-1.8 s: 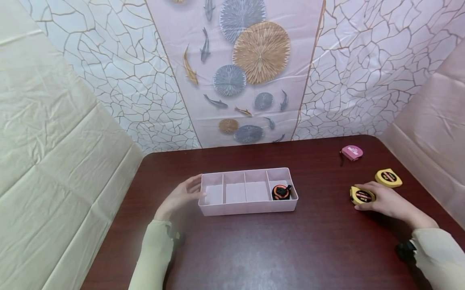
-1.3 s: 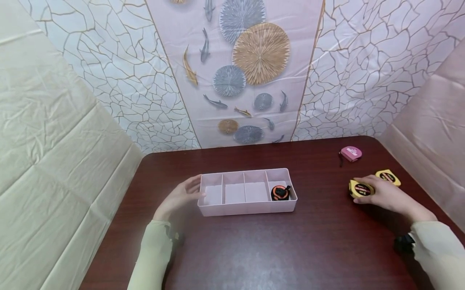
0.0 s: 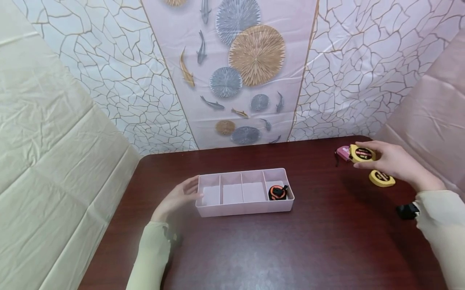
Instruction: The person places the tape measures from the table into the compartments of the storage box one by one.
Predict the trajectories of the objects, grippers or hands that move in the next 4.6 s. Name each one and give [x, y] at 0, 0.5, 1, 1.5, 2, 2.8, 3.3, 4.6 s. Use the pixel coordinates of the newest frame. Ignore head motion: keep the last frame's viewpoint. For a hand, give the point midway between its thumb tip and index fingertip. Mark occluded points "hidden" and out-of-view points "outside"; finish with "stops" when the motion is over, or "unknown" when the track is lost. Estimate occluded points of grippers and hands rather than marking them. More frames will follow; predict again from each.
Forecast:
yellow tape measure: [363, 154] [364, 141] [366, 133] [369, 126] [365, 123] [336, 116] [311, 111] [267, 103]
right hand: [358, 154] [359, 140] [360, 133] [362, 126] [358, 125] [330, 119] [307, 114] [265, 107]

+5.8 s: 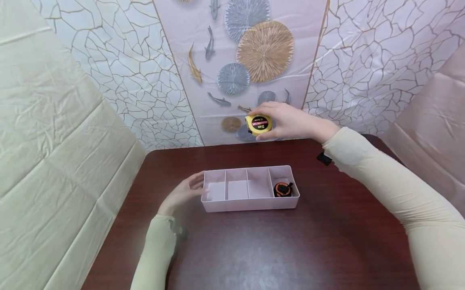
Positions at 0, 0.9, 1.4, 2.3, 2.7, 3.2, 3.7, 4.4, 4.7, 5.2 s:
yellow tape measure: [259, 123] [255, 146] [255, 158] [256, 173] [257, 177] [257, 180] [257, 182] [258, 181] [259, 189] [260, 189]
right hand: [257, 129] [254, 150] [255, 161] [255, 175] [256, 180] [256, 182] [257, 184] [256, 183] [257, 181] [258, 177]

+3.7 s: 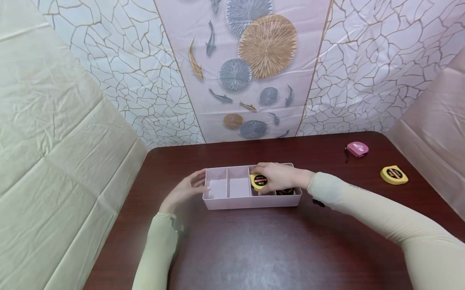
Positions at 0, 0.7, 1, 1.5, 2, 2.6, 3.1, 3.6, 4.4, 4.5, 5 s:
right hand: [259, 183] [258, 181] [258, 180] [259, 175] [264, 163] [282, 149] [305, 136] [325, 128] [355, 129] [357, 132] [362, 139]

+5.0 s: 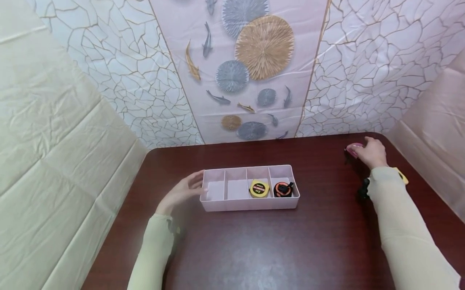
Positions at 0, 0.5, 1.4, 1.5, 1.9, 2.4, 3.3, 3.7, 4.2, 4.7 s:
pink tape measure with black strap: [355, 149] [355, 149] [358, 151] [358, 151] [359, 151] [360, 152] [375, 137] [386, 121] [396, 100] [405, 85]
right hand: [362, 141] [359, 145] [361, 150] [361, 150] [361, 150] [363, 150] [375, 136] [384, 120] [393, 99] [401, 85]

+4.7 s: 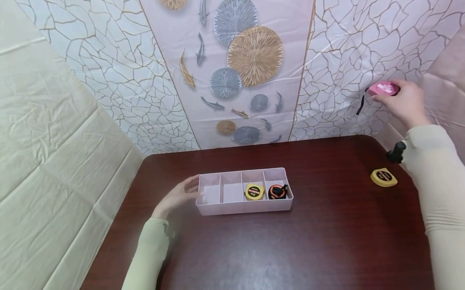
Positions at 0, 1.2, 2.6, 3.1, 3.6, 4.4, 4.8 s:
pink tape measure with black strap: [383, 89] [337, 78] [294, 84] [281, 87] [269, 92] [258, 101] [251, 108]
right hand: [384, 89] [339, 77] [296, 85] [284, 87] [272, 92] [261, 101] [253, 108]

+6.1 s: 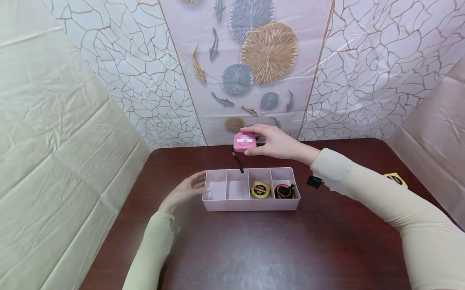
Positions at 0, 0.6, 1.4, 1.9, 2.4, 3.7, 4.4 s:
pink tape measure with black strap: [245, 142] [242, 156] [243, 160] [244, 161] [242, 163] [237, 176] [235, 180]
right hand: [247, 141] [245, 156] [245, 160] [246, 161] [244, 163] [240, 177] [237, 180]

